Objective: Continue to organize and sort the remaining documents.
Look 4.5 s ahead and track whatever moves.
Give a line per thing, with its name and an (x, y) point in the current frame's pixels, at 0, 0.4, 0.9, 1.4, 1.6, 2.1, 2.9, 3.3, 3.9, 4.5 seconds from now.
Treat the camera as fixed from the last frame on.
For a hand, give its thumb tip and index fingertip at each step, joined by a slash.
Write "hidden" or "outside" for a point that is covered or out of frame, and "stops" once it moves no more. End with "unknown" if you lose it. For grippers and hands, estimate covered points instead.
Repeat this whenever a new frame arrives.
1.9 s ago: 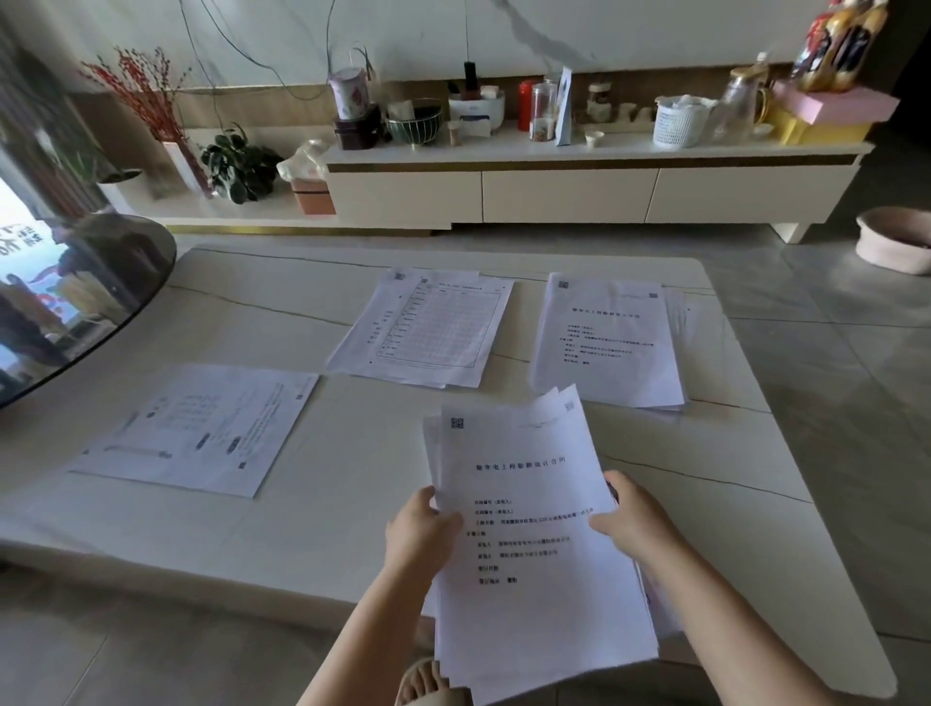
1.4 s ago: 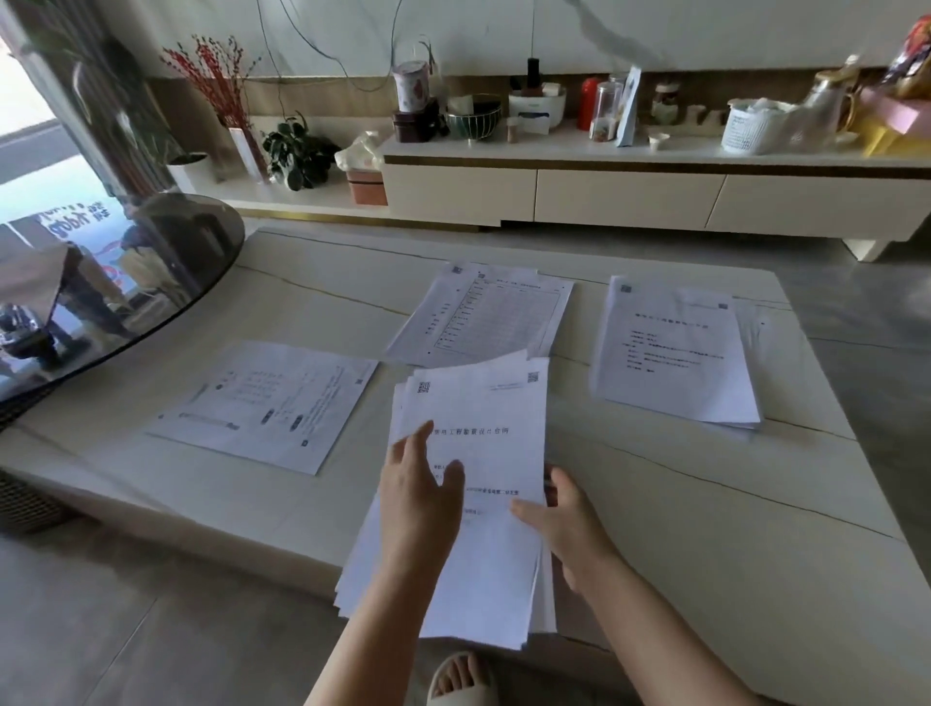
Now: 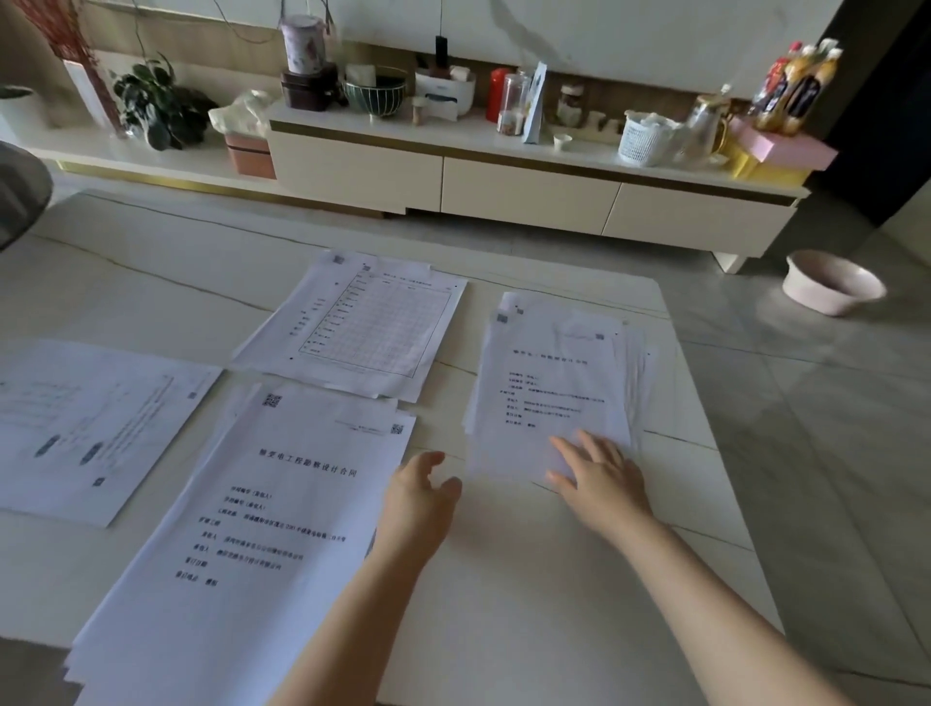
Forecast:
stack of contract papers and forms: (557, 381) (561, 442) (552, 442) (549, 440) (546, 444) (600, 465) (693, 363) (611, 452) (593, 445) (585, 472)
left hand: (453, 477)/(443, 449) (492, 461)/(467, 414) (540, 438)/(530, 406) (532, 427)/(494, 378) (529, 436)/(499, 390) (517, 447)/(435, 399) (620, 312)/(594, 332) (553, 394)/(517, 354) (518, 440)/(508, 428) (495, 477)/(488, 451)
right hand: (549, 467)/(553, 432) (620, 489)/(633, 459) (596, 417)/(618, 425) (596, 405)/(616, 405) (586, 409)/(603, 408) (648, 429)/(658, 391) (811, 377)/(818, 352) (688, 435)/(709, 401) (660, 490)/(655, 464) (672, 530)/(667, 517)

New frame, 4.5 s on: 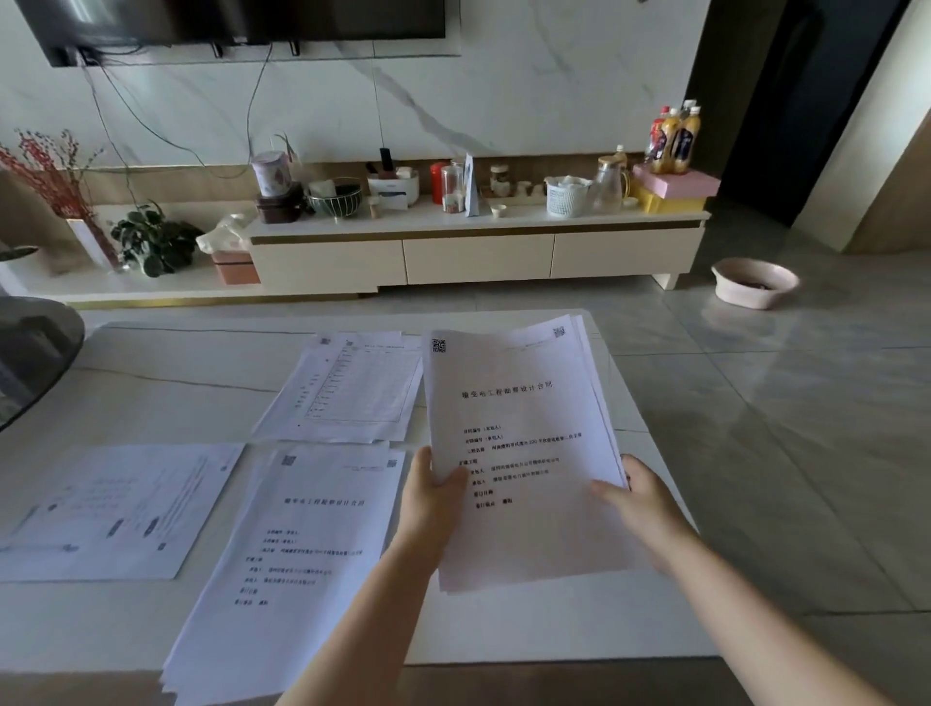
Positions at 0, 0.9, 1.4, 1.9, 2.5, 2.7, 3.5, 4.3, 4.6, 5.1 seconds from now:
stack of contract papers and forms: (524, 454) (529, 481) (529, 511) (495, 508) (510, 512) (513, 519) (506, 514) (496, 513) (496, 513) (502, 520)
left hand: (460, 470)/(453, 453) (568, 510)/(563, 487) (533, 498)/(557, 504) (516, 506)/(534, 502) (522, 515)/(530, 510) (513, 514)/(521, 507) (513, 519)/(521, 525) (518, 519)/(532, 516) (513, 519)/(524, 513) (489, 517)/(500, 506)
right hand: (591, 483)/(587, 474) (592, 487)/(566, 495) (552, 541)/(552, 497) (525, 522)/(521, 489) (565, 520)/(555, 506) (585, 517)/(589, 488) (576, 489)/(556, 509) (536, 544)/(538, 534) (553, 516)/(542, 519) (591, 519)/(594, 527)

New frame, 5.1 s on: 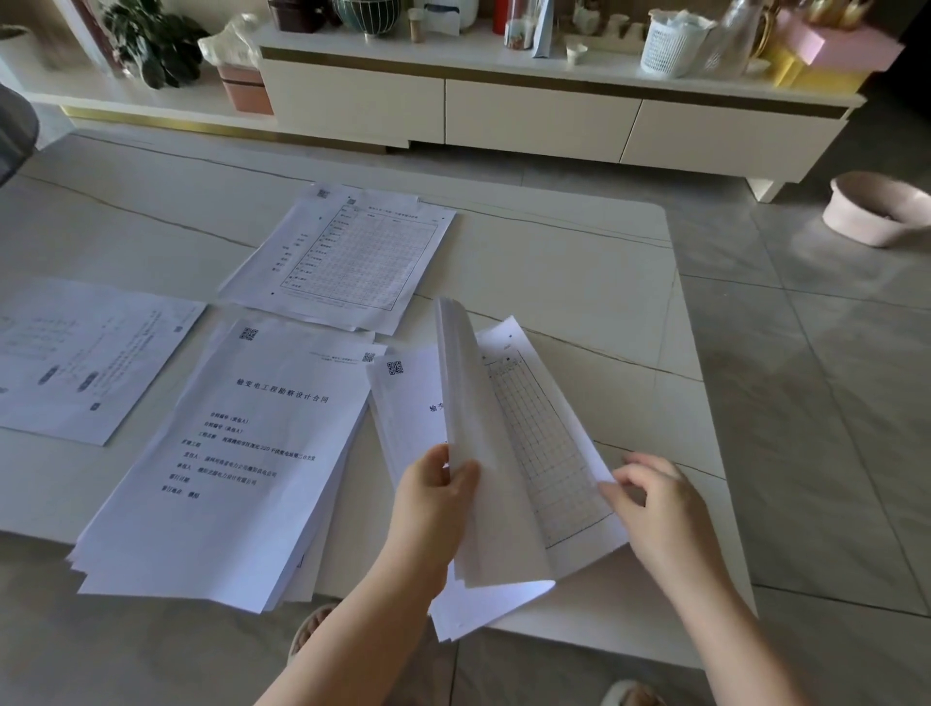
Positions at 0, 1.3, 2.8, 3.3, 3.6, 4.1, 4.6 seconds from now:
stack of contract papers and forms: (487, 466) (464, 485) (472, 462) (477, 462) (469, 462) (487, 468) (480, 473)
sheet with dense text table: (538, 451) (360, 306) (314, 396) stops
left hand: (470, 463)/(487, 454) (463, 472)/(476, 472) (464, 461)/(477, 470) (461, 473)/(485, 433) (513, 450)/(483, 449) (480, 439)/(492, 445) (498, 457)/(517, 471)
right hand: (603, 485)/(604, 496) (458, 357)/(430, 338) (545, 439)/(511, 469) (537, 478)/(580, 498) (541, 469)/(529, 474) (591, 467)/(583, 449) (504, 480)/(515, 464)

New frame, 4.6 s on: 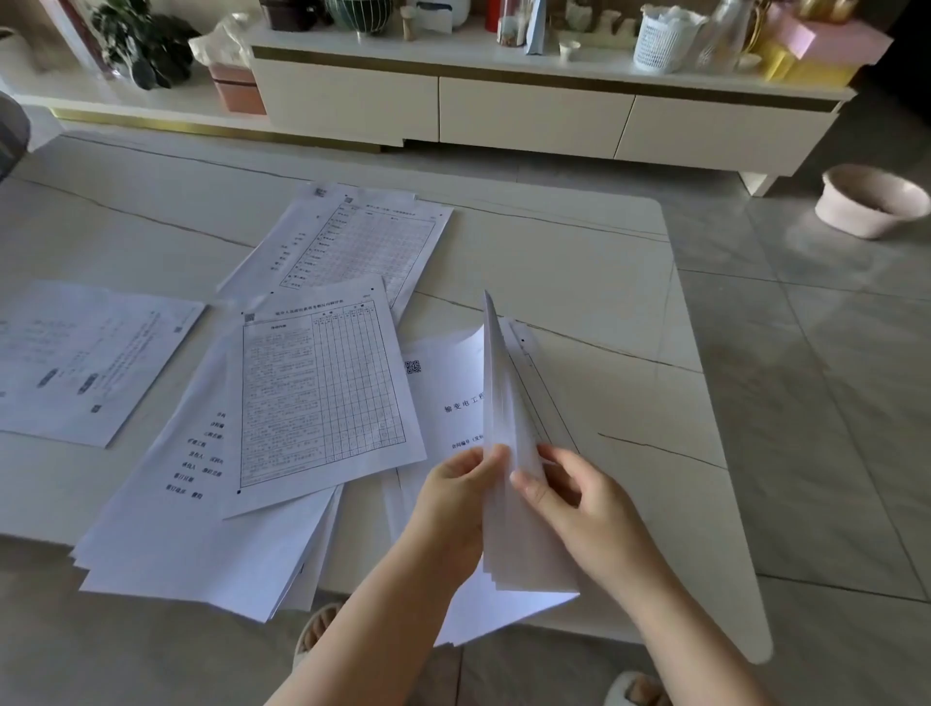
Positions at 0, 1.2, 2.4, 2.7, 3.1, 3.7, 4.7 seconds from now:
stack of contract papers and forms: (487, 466) (494, 469) (461, 471) (481, 472) (499, 466) (507, 463) (508, 466)
sheet with grid form: hidden (672, 353) (607, 414) (554, 452) hidden hidden hidden
left hand: (504, 450)/(524, 463) (506, 432)/(494, 460) (434, 397)/(430, 438) (494, 439)/(508, 438) (550, 441)/(544, 446) (502, 467)/(521, 429) (508, 472)/(511, 437)
right hand: (512, 472)/(522, 456) (760, 425)/(762, 411) (694, 441)/(684, 436) (591, 463)/(567, 460) (571, 457)/(527, 459) (594, 503)/(612, 487) (615, 477)/(615, 472)

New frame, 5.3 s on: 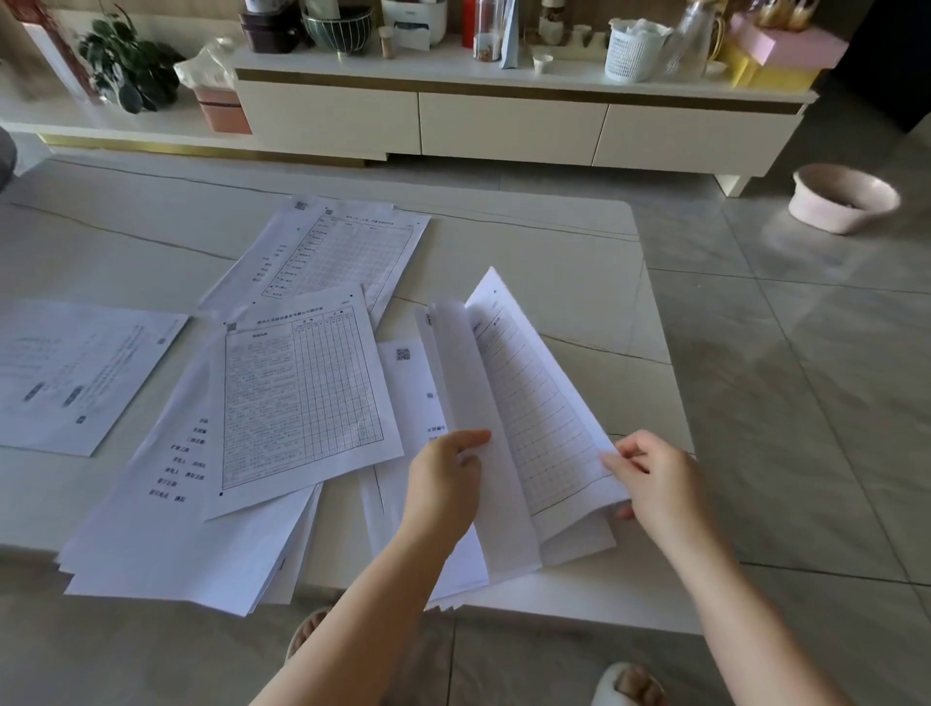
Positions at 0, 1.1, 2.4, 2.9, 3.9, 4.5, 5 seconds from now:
sheet with dense text table: (538, 408) (730, 343) (728, 332) (636, 348) (525, 433) hidden hidden
left hand: (459, 454)/(488, 426) (611, 452)/(555, 444) (562, 472)/(558, 475) (444, 420)/(439, 429) (489, 456)/(499, 449) (477, 439)/(493, 449) (441, 426)/(456, 444)
right hand: (605, 453)/(612, 467) (754, 441)/(743, 423) (764, 434)/(752, 415) (735, 429)/(722, 410) (564, 441)/(561, 444) (488, 457)/(498, 428) (576, 452)/(605, 471)

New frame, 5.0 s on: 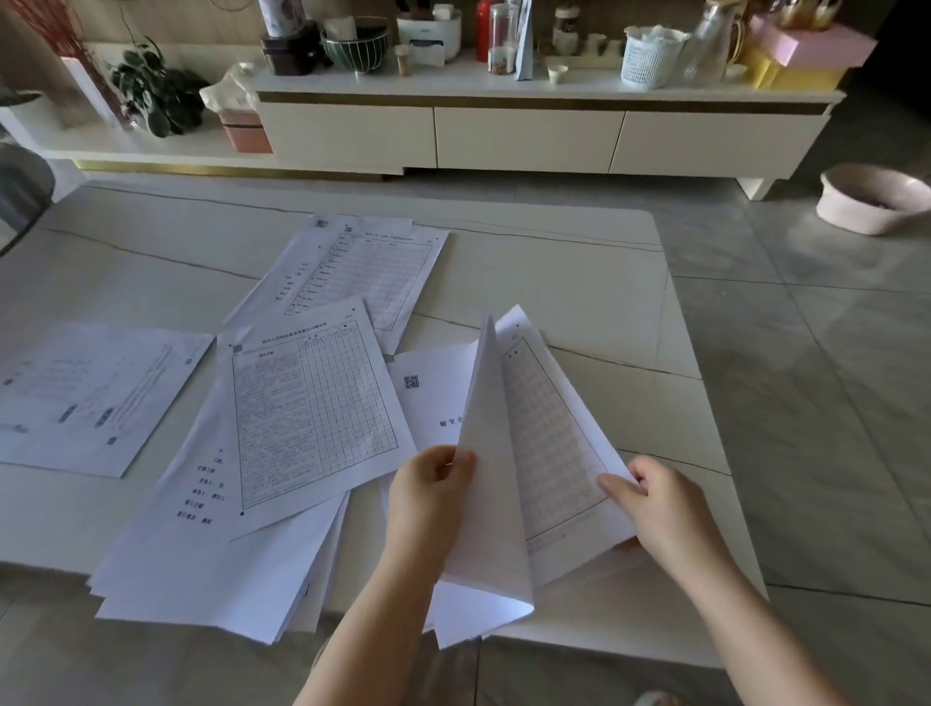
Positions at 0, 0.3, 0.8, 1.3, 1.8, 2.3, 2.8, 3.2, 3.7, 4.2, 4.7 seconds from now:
stack of contract papers and forms: (487, 480) (485, 503) (495, 494) (474, 487) (481, 474) (489, 481) (489, 467) (504, 471) (504, 476) (496, 472) (503, 475)
sheet with grid form: (553, 444) (581, 369) (441, 281) (331, 377) (343, 383) stops
left hand: (465, 449)/(481, 467) (451, 438)/(456, 466) (460, 458)/(464, 466) (434, 454)/(446, 458) (443, 475)/(455, 476) (469, 480)/(498, 451) (530, 435)/(524, 450) (506, 470)/(510, 434) (508, 491)/(538, 458) (558, 443)/(543, 479) (515, 478)/(507, 410)
right hand: (605, 474)/(638, 495) (682, 433)/(667, 439) (546, 354)/(514, 333) (399, 367)/(401, 359) (557, 449)/(544, 443) (571, 507)/(577, 497) (560, 521)/(529, 493) (620, 515)/(610, 482) (608, 511)/(608, 500) (562, 506)/(551, 509) (611, 510)/(614, 492)

